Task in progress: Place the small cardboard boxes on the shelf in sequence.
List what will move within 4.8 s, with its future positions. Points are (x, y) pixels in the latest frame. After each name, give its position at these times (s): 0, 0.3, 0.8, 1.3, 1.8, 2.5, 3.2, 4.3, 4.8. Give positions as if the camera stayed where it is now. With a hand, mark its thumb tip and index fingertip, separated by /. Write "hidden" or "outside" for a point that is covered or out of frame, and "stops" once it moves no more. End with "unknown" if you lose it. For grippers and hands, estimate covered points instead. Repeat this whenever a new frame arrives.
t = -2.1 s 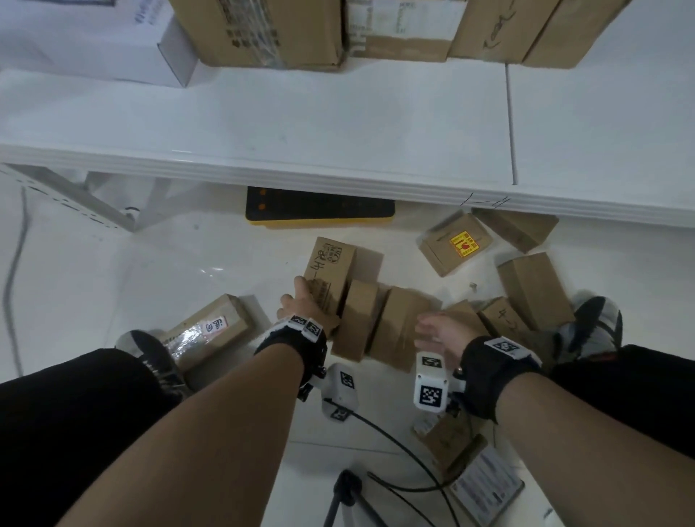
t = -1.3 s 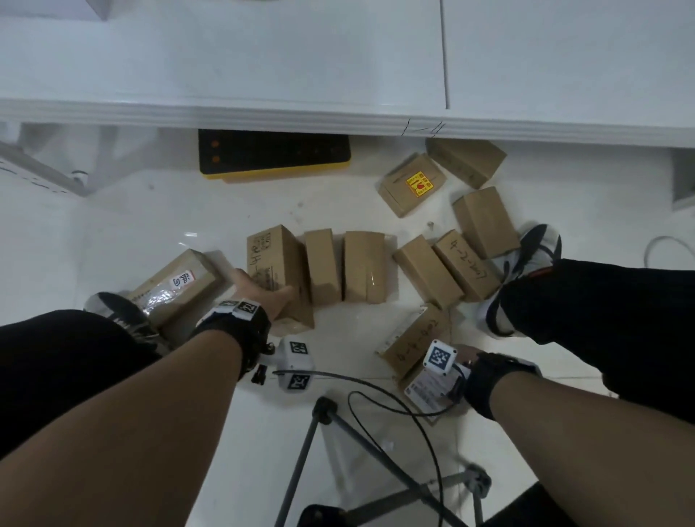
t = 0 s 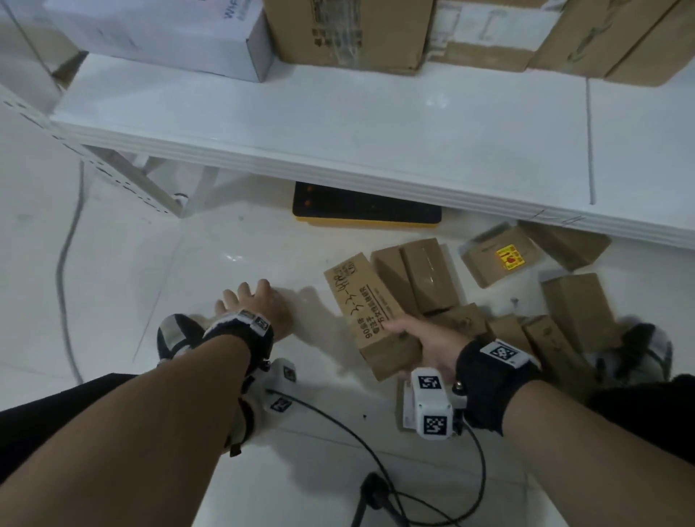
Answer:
printed cardboard box with handwriting: (371, 313) (374, 307) (432, 280) (677, 194) outside outside hidden outside outside
taped cardboard box with small white sticker: (271, 312) (290, 311) (380, 295) outside outside outside outside outside outside
left hand: (281, 309)/(268, 301) (298, 315)/(278, 298) (386, 235)/(365, 248) outside outside outside outside outside outside
right hand: (377, 326)/(377, 328) (389, 318)/(384, 323) (477, 312)/(452, 313) outside outside outside outside outside outside

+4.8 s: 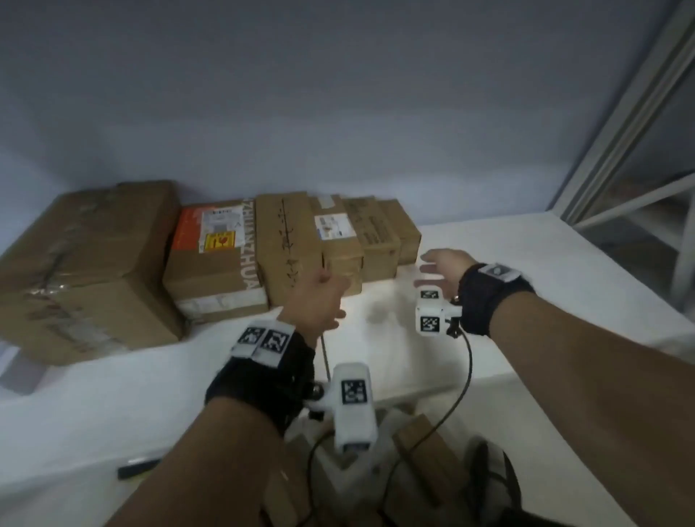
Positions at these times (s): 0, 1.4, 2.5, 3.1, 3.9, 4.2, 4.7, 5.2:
narrow cardboard box with shipping label: hidden (226, 500) (208, 496) (198, 501) (197, 511) (197, 513) outside outside
taped cardboard box with shipping label: hidden (277, 488) (266, 477) (259, 480) (244, 488) (239, 486) outside outside
left hand: (350, 276)/(346, 281) (263, 494)/(222, 521) (240, 496)/(202, 497) (228, 503)/(189, 502) (216, 508)/outside outside outside outside
right hand: (419, 258)/(418, 260) outside (260, 515)/(284, 450) (251, 518)/(279, 456) (232, 509)/(277, 457) outside/(273, 482) (251, 520)/(277, 515) (333, 495)/(353, 487)

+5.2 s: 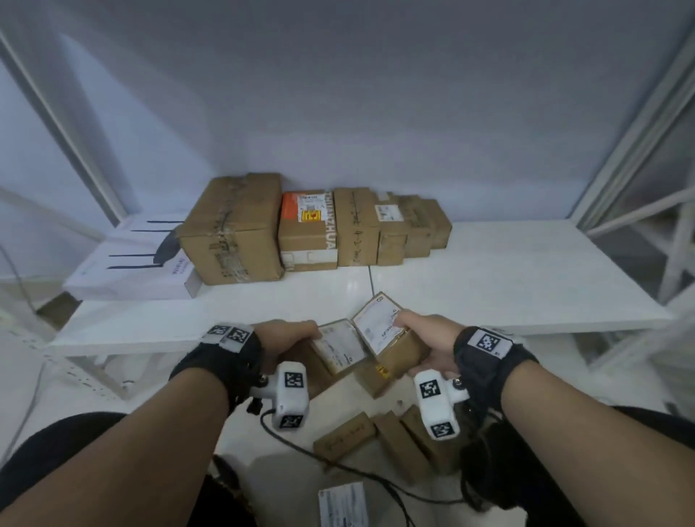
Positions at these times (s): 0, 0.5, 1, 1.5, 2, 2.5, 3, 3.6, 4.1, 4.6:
narrow cardboard box with shipping label: (329, 353) (357, 235) (419, 175) (436, 168) (421, 190) (433, 198) (499, 208) (477, 221) (479, 227) (479, 227)
taped cardboard box with shipping label: (388, 342) (445, 220) (496, 183) (507, 196) (457, 225) stops
left hand: (325, 334)/(312, 350) (352, 211)/(352, 227) (420, 151)/(419, 171) (439, 158)/(423, 166) (426, 181)/(414, 188) (431, 184)/(433, 201) (429, 199)/(433, 207) (429, 208)/(430, 215) (421, 218)/(422, 226) (393, 246)/(395, 254)
right hand: (389, 324)/(396, 337) (466, 203)/(454, 215) (508, 168)/(503, 184) (508, 190)/(512, 207) (460, 230)/(468, 233) (457, 184)/(452, 203) (502, 210)/(522, 207) (486, 232)/(483, 228) (490, 242)/(493, 244) (455, 267)/(458, 276)

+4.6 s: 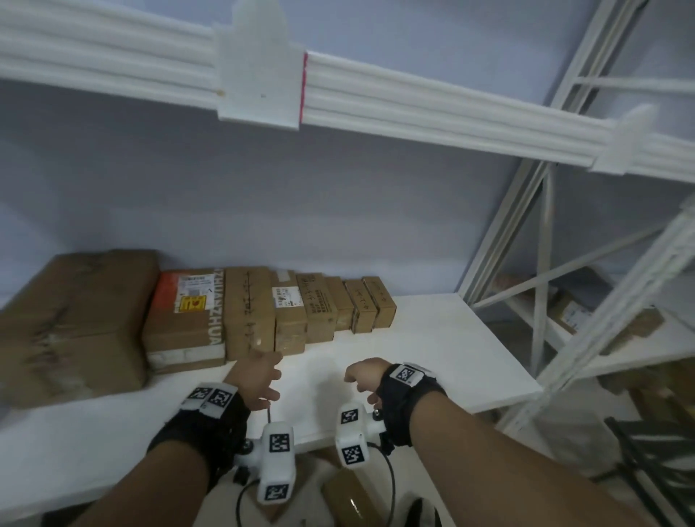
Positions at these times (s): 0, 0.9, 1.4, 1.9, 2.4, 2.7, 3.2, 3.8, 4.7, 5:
cardboard box marked 4-4-402: hidden outside outside outside outside outside outside outside (368, 284) (365, 265)
cardboard box marked 4-2-207: hidden outside outside outside outside outside outside (319, 518) (430, 296) (409, 292)
left hand: (281, 355)/(283, 365) (245, 493)/(249, 508) unknown
right hand: (350, 375)/(354, 382) (313, 511)/(306, 521) unknown

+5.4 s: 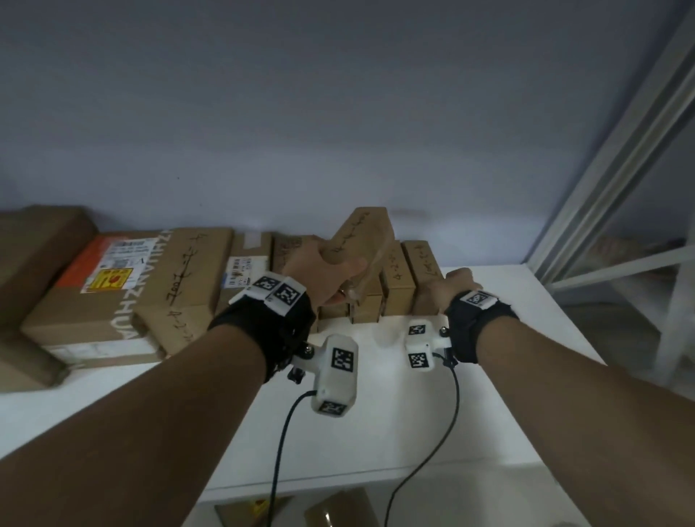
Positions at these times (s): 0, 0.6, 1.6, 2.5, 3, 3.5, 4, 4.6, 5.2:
cardboard box marked 4-4-402: (358, 248) (413, 265) (451, 276) stops
cardboard box marked 4-3-3002: (341, 511) (341, 511) (341, 511) (341, 511) outside outside outside outside outside
left hand: (369, 258)/(347, 255) (391, 265)/(368, 217) (363, 285)/(360, 287) outside outside outside outside outside outside
right hand: (430, 283)/(444, 284) (455, 276)/(450, 245) (473, 302)/(465, 298) outside outside outside outside outside outside

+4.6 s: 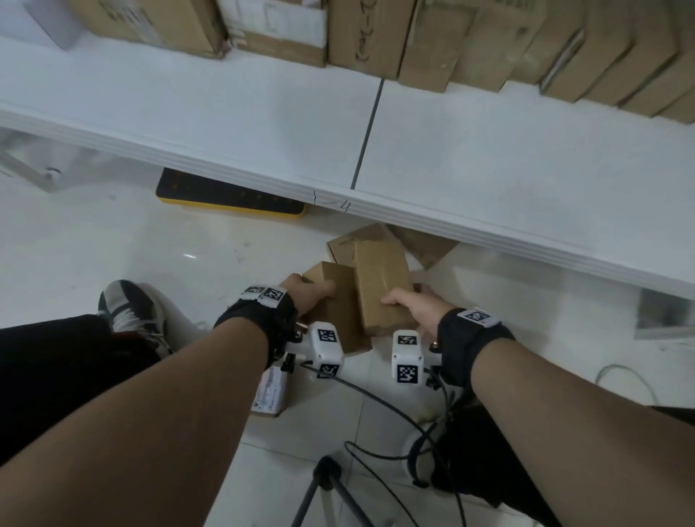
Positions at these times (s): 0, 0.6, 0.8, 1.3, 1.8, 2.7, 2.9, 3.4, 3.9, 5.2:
plain narrow cardboard box: (337, 304) (331, 331) (368, 312) outside outside outside outside outside outside outside
cardboard box marked 4-3-3002: (384, 285) (410, 280) (449, 232) outside outside outside stops
left hand: (337, 288)/(316, 292) (340, 251)/(309, 267) (384, 203)/(325, 215) outside outside outside outside outside outside (466, 117)/(452, 147)
right hand: (380, 296)/(398, 293) (428, 278)/(420, 293) (492, 253)/(478, 237) outside outside outside outside outside outside (528, 225)/(533, 233)

